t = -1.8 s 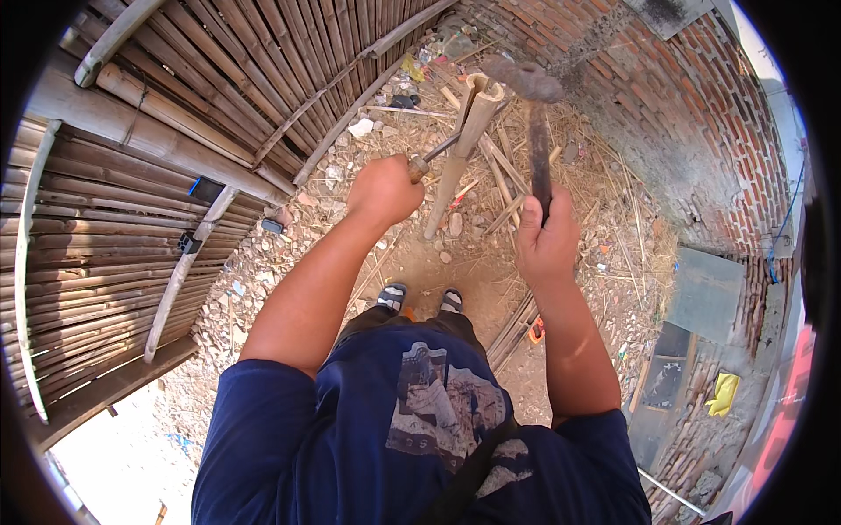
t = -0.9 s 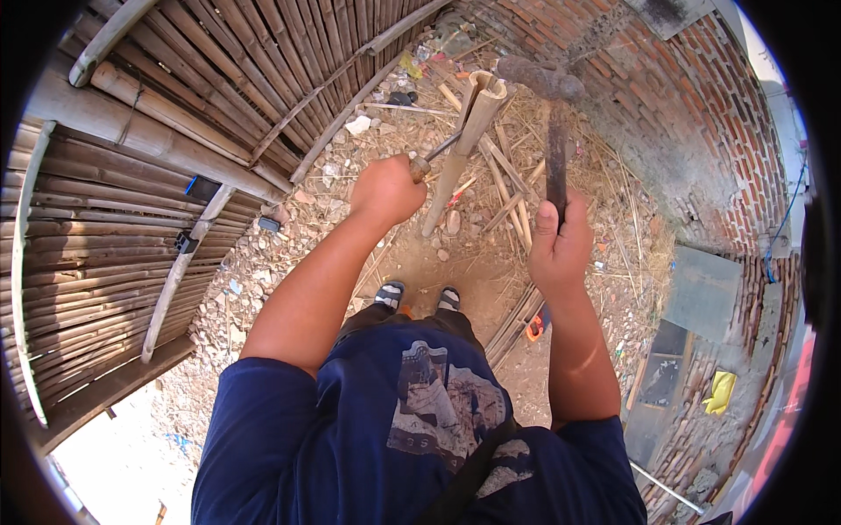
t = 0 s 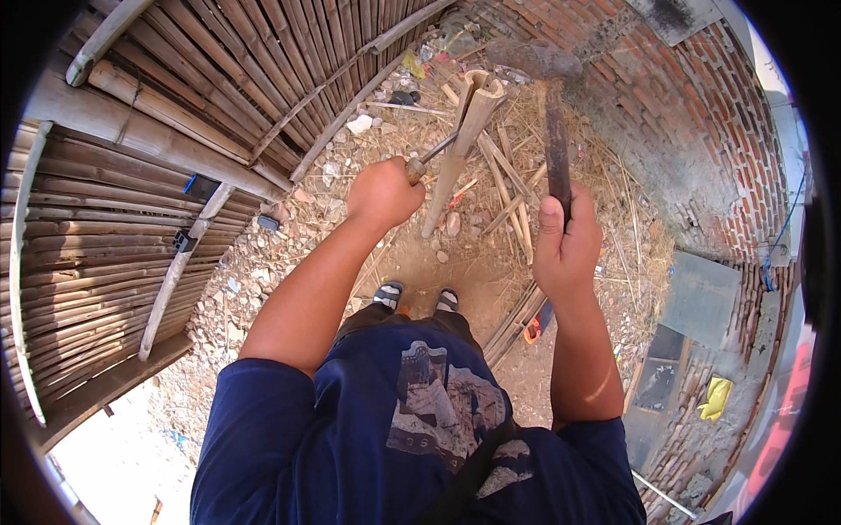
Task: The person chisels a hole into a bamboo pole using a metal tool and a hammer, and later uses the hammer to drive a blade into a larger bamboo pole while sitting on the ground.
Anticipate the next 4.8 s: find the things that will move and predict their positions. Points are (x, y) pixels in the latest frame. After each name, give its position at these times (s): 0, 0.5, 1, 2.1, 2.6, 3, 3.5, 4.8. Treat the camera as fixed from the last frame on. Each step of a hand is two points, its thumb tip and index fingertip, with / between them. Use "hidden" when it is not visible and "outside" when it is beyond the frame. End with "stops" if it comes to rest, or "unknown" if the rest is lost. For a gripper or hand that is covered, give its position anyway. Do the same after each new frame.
hammer with dark wooden handle: (556, 123) (572, 125) (552, 144) (488, 175) (475, 181) (470, 190) (633, 141) (570, 175)
machete with wooden handle: (436, 150) (439, 148) (436, 151) (439, 159) (434, 166) (432, 171) (436, 166) (440, 178)
thick split bamboo pole: (457, 151) (458, 149) (456, 149) (456, 162) (462, 157) (461, 158) (463, 162) (469, 174)
left hand: (418, 188)/(397, 182) (416, 188)/(399, 182) (418, 189)/(397, 186) (426, 203)/(406, 194) (427, 198)/(405, 193) (424, 201)/(406, 192) (412, 207)/(391, 193) (421, 210)/(396, 201)
right hand: (536, 200)/(549, 182) (545, 200)/(556, 181) (530, 213)/(537, 200) (502, 224)/(512, 216) (492, 227)/(505, 223) (483, 235)/(497, 224) (625, 208)/(622, 200) (576, 228)/(582, 224)

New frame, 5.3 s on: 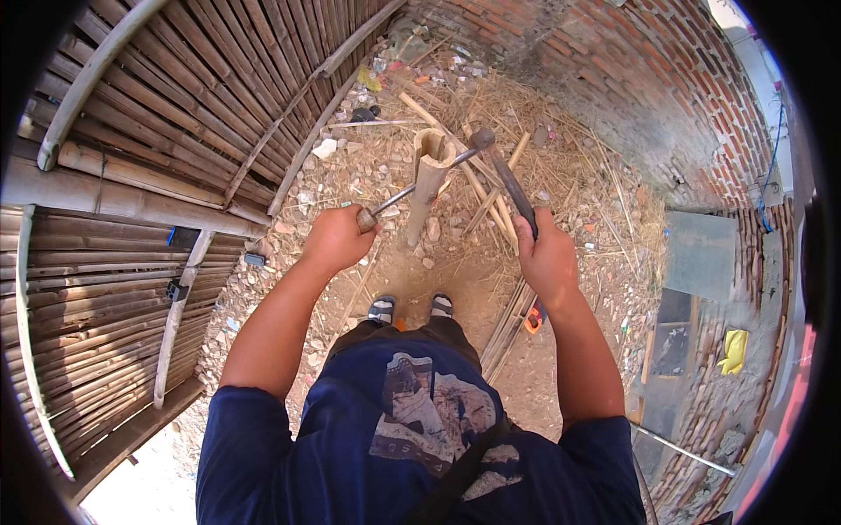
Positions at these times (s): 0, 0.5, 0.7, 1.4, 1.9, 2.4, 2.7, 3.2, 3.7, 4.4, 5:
hammer with dark wooden handle: (506, 173) (502, 180) (574, 148) (509, 184) (496, 194) (506, 176) (493, 182) (499, 183) (504, 181) (502, 186) (521, 119)
machete with wooden handle: (398, 197) (397, 201) (391, 203) (397, 202) (389, 193) (387, 200) (391, 198) (395, 206) (394, 203) (389, 207) (408, 219)
thick split bamboo pole: (426, 186) (426, 188) (419, 191) (429, 191) (417, 183) (415, 186) (421, 187) (426, 194) (424, 193) (419, 197) (452, 204)
left hand: (378, 230)/(358, 225) (375, 232)/(358, 227) (368, 237)/(352, 232) (371, 235)/(358, 226) (361, 228)/(348, 223) (358, 233)/(347, 226) (363, 235)/(350, 230) (369, 238)/(353, 234) (375, 247)/(349, 237) (367, 251)/(344, 239) (403, 255)/(375, 213)
right hand: (520, 222)/(532, 217) (523, 228)/(534, 224) (561, 222)/(569, 211) (524, 229)/(535, 228) (520, 234)/(532, 243) (520, 223)/(528, 223) (509, 222)/(518, 221) (513, 225)/(523, 228) (516, 228)/(526, 235) (513, 232)/(521, 233) (443, 199)/(484, 172)

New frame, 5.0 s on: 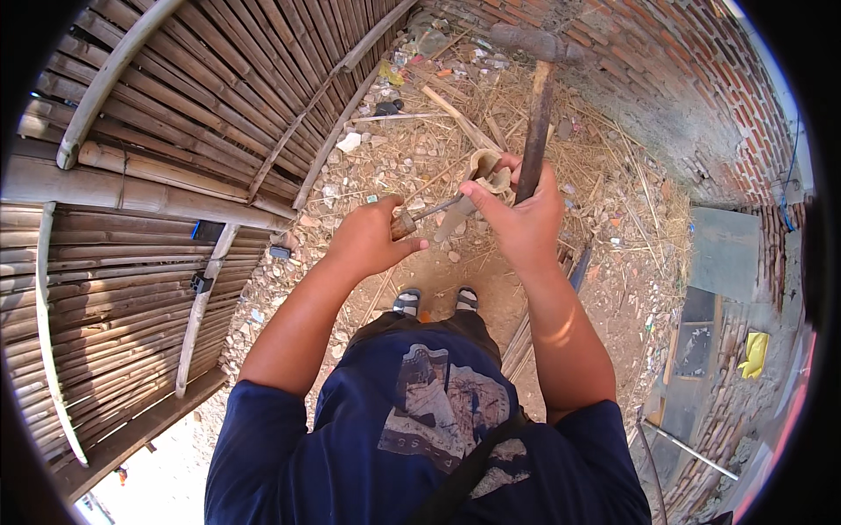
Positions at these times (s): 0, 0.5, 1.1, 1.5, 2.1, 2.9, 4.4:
hammer with dark wooden handle: (540, 108) (549, 114) (554, 124) (559, 131) (565, 134) (574, 206) (537, 198)
machete with wooden handle: (431, 210) (447, 202) (421, 223) (422, 228) (424, 230) (430, 223) (425, 205)
thick split bamboo pole: (473, 194) (466, 202) (467, 209) (467, 212) (471, 214) (476, 208) (468, 196)
left hand: (426, 246)/(398, 204) (220, 228)/(391, 191) (210, 272)/(374, 202) (339, 338)/(360, 363) (324, 283)/(328, 282) (399, 257)/(374, 251) (374, 203)/(376, 190)
right hand: (463, 188)/(505, 162) (463, 192)/(500, 168) (467, 198)/(503, 177) (468, 203)/(506, 178) (471, 208)/(510, 181) (582, 263)/(583, 266) (554, 241)/(556, 252)

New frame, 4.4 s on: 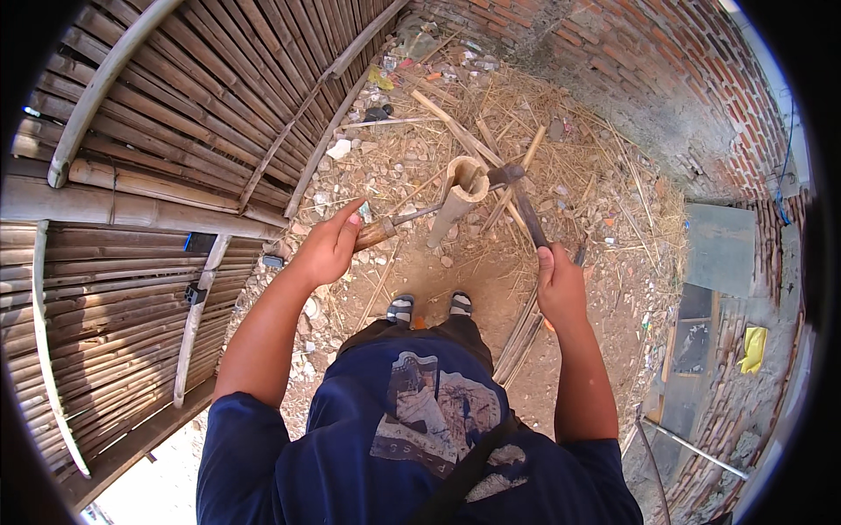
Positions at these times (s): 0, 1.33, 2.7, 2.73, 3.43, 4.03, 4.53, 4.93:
hammer with dark wooden handle: (524, 205) (535, 221) (527, 204) (541, 194) (514, 207) (559, 173) (606, 157) (573, 170)
machete with wooden handle: (410, 217) (408, 221) (406, 214) (405, 214) (406, 209) (401, 202) (394, 205) (391, 200)
thick split bamboo pole: (453, 205) (453, 207) (445, 204) (445, 204) (445, 202) (439, 195) (432, 197) (428, 192)
left hand: (357, 216)/(360, 203) (352, 223)/(355, 211) (346, 216)/(346, 194) (347, 216)/(346, 194) (346, 209)/(346, 191) (340, 202)/(342, 184) (335, 205)/(335, 188) (330, 202)/(331, 186)
right hand: (542, 248)/(545, 258) (555, 271)/(557, 280) (547, 252)/(549, 267) (558, 250)/(555, 265) (545, 249)/(546, 259) (565, 233)/(560, 242) (586, 227)/(575, 241) (571, 232)/(560, 248)

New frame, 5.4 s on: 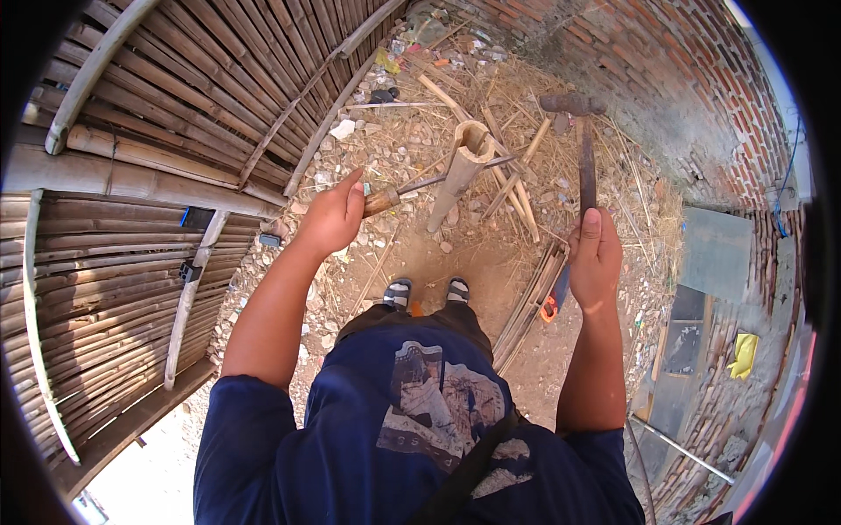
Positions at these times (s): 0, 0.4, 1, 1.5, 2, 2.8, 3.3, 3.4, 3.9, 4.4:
hammer with dark wooden handle: (586, 151) (593, 145) (528, 187) (535, 198) (558, 170) (516, 180) (525, 228) (562, 244) (597, 181) (593, 170)
machete with wooden handle: (417, 186) (419, 183) (431, 184) (442, 175) (444, 175) (445, 177) (443, 183) (440, 181) (452, 182) (443, 177)
thick split bamboo pole: (456, 177) (456, 176) (468, 176) (472, 177) (476, 174) (474, 176) (481, 172) (477, 172) (482, 175) (478, 167)
left hand: (358, 184)/(357, 171) (361, 182)/(358, 172) (375, 183)/(369, 170) (387, 172)/(378, 163) (390, 176)/(382, 167) (402, 178)/(386, 172) (412, 221)/(381, 166) (415, 217)/(387, 159) (442, 182)/(397, 148) (450, 204)/(395, 147)
right hand: (581, 211)/(571, 230) (585, 208)/(577, 221) (560, 223)/(554, 238) (560, 261)/(548, 265) (541, 245)/(539, 249) (520, 244)/(524, 245) (535, 280)/(532, 281) (561, 296)/(551, 297) (594, 239)/(586, 244) (581, 222)/(576, 231)

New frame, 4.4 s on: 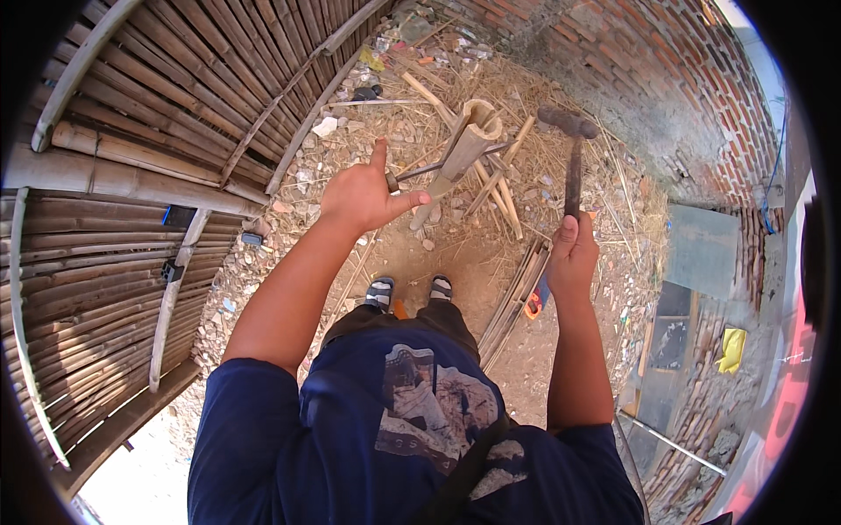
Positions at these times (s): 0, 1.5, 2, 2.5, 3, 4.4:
hammer with dark wooden handle: (574, 163) (525, 182) (553, 162) (575, 143) (593, 163) (540, 176)
left hand: (429, 198)/(374, 141) (396, 215)/(378, 155) (383, 208)/(376, 156) (375, 205)/(373, 158) stops
right hand: (562, 215)/(558, 225) (548, 223)/(552, 228) (563, 210)/(561, 227) (569, 201)/(563, 219) (583, 218)/(564, 234) (545, 217)/(539, 230)

